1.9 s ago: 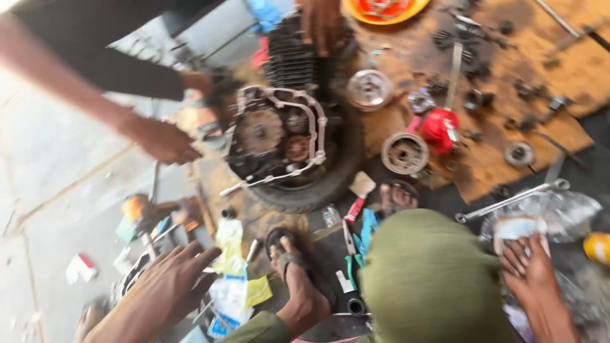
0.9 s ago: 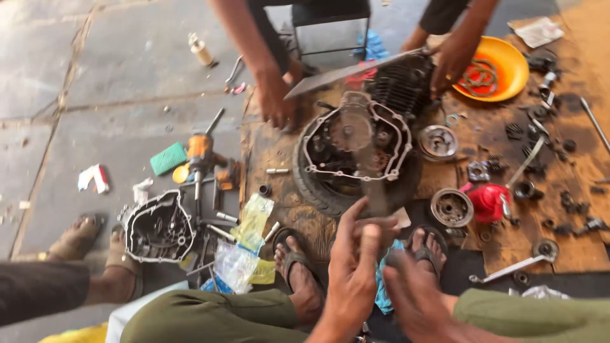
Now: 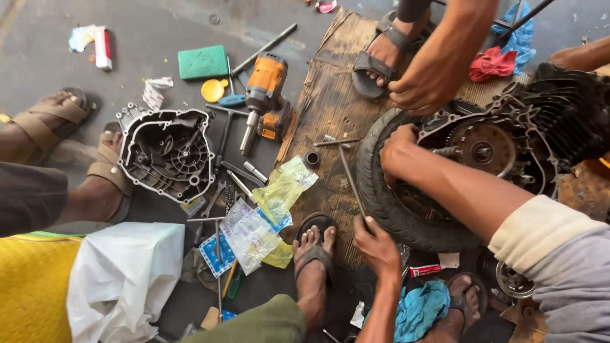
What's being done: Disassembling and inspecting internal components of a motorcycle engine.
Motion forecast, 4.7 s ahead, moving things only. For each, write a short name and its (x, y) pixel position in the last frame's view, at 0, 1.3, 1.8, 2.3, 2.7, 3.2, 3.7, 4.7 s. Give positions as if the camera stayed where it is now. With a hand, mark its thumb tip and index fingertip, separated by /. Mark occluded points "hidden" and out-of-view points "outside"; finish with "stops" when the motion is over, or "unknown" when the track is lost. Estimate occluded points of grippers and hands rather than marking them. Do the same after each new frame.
motorcycle engine: (505, 138) (524, 140) (530, 136) (527, 141) (512, 143) (508, 128) (513, 154) (513, 154)
T-handle socket wrench: (352, 181) (363, 184) (381, 171) (403, 173) (398, 189) (389, 189) (395, 198) (392, 235)
clutch basket with ring gear: (482, 152) (482, 152) (482, 152) (482, 152) (482, 152) (482, 152) (482, 152) (460, 160)
left hand: (368, 217)/(369, 220) (377, 221)/(378, 222) (383, 215)/(380, 208) (397, 213)/(392, 195) (394, 210)/(390, 192) (384, 200)/(375, 195) (397, 191)/(391, 187) (522, 192)/(558, 95)
right hand: (392, 189)/(394, 161) (389, 168)/(392, 157) (408, 166)/(419, 165) (412, 176)/(416, 163) (401, 166)/(404, 163) (411, 176)/(388, 158) (556, 236)/(552, 234) (571, 207)/(584, 161)

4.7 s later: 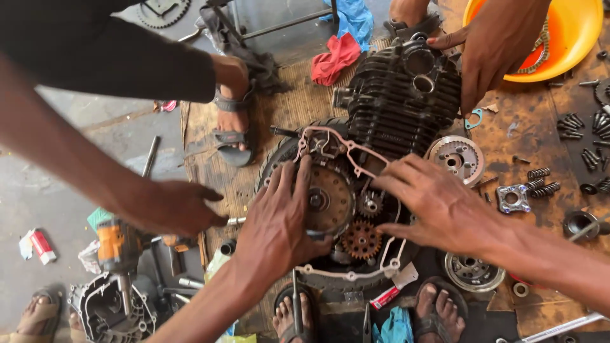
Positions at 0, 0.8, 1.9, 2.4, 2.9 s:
clutch basket with ring gear: (319, 200) (322, 197) (372, 336) (447, 327) (469, 235)
left hand: (329, 248)/(300, 150) (334, 245)/(318, 143) outside/(387, 310) outside/(366, 313) (348, 296)/(340, 267)
right hand: (382, 234)/(374, 179) (376, 231)/(369, 188) outside/(394, 308) (476, 329)/(486, 315) (496, 236)/(500, 253)

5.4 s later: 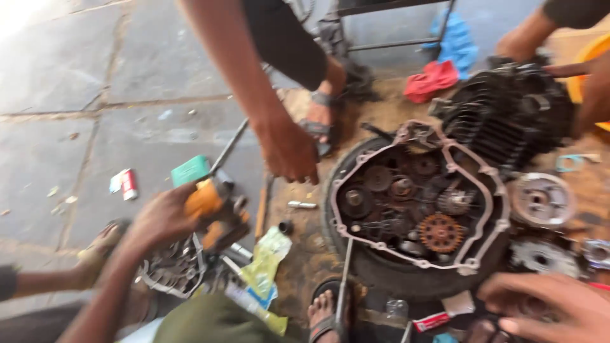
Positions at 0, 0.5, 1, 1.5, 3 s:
orange cordless impact wrench: (212, 205) (395, 309) (562, 96) (465, 97) (457, 89)
left hand: (204, 222)/(199, 195) outside/(419, 294) (591, 192)/(605, 75) (463, 152)/(466, 99) (462, 146)/(457, 131)

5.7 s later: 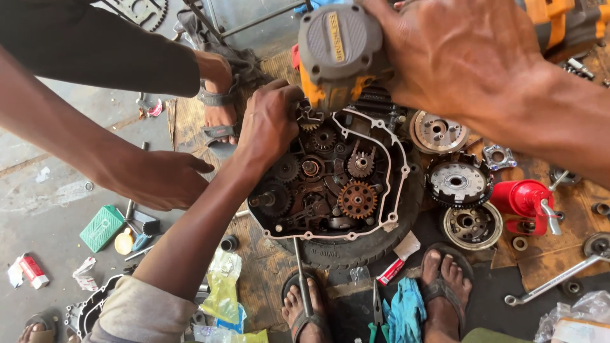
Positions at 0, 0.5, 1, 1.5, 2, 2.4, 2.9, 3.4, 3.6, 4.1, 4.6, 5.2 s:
orange cordless impact wrench: (341, 55) (360, 50) (382, 44) (422, 281) (374, 297) (365, 301) (358, 304) (356, 303) (355, 303) (356, 301) (360, 293) (360, 293)
dark metal flanged hub: (307, 114) (307, 114) (307, 114) (307, 114) (307, 114) (307, 114) (307, 114) (331, 109) (339, 107) (334, 113) (327, 120) (317, 104)
left hand: (288, 112)/(304, 96) (284, 115)/(290, 94) (288, 134)/(290, 123) (297, 108)/(302, 103) (332, 118)/(331, 113) (337, 82)/(335, 86) (332, 133)/(310, 100) (312, 111)/(319, 98) (315, 114)/(319, 90) (315, 113)/(319, 90) (310, 133)/(320, 104) (312, 129)/(318, 92)

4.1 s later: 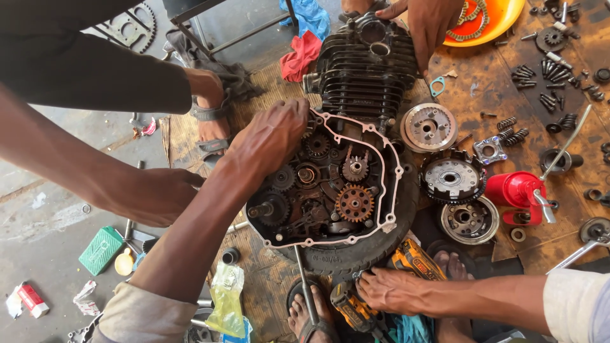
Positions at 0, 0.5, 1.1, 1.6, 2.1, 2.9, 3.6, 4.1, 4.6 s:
dark metal flanged hub: (308, 122) (303, 129) (287, 117) (387, 205) outside (573, 246) (554, 232) stops
left hand: (295, 122)/(297, 100) (292, 143)/(299, 113) (290, 139)/(292, 103) (364, 226)/(371, 188) (532, 283)/(523, 246) (523, 283)/(538, 264) (358, 201)/(368, 175) (286, 134)/(303, 109) (280, 134)/(301, 112)
right hand: (377, 296)/(359, 282) (381, 319)/(385, 297) (329, 133)/(319, 94) (403, 231)/(383, 146) (565, 280)/(557, 224) (545, 261)/(570, 233) (584, 216)/(574, 191) (480, 271)/(452, 247) (496, 256)/(472, 241)

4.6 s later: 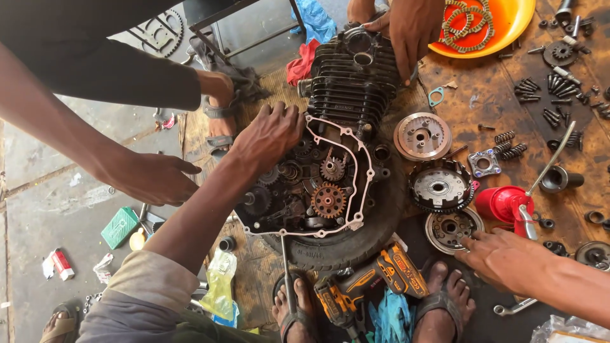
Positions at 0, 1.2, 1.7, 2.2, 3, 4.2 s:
cream-coloured gear: hidden hidden hidden hidden (291, 123) (338, 225)
left hand: (279, 131)/(300, 111) (284, 131)/(300, 113) (273, 132)/(298, 112) (273, 129)/(297, 113) (287, 118)/(271, 128) (302, 208)/(302, 211)
right hand: (483, 268)/(462, 251) (476, 275)/(456, 251) (472, 274)/(453, 250) (476, 280)/(455, 256) (469, 275)/(451, 251) (423, 270)/(404, 244)

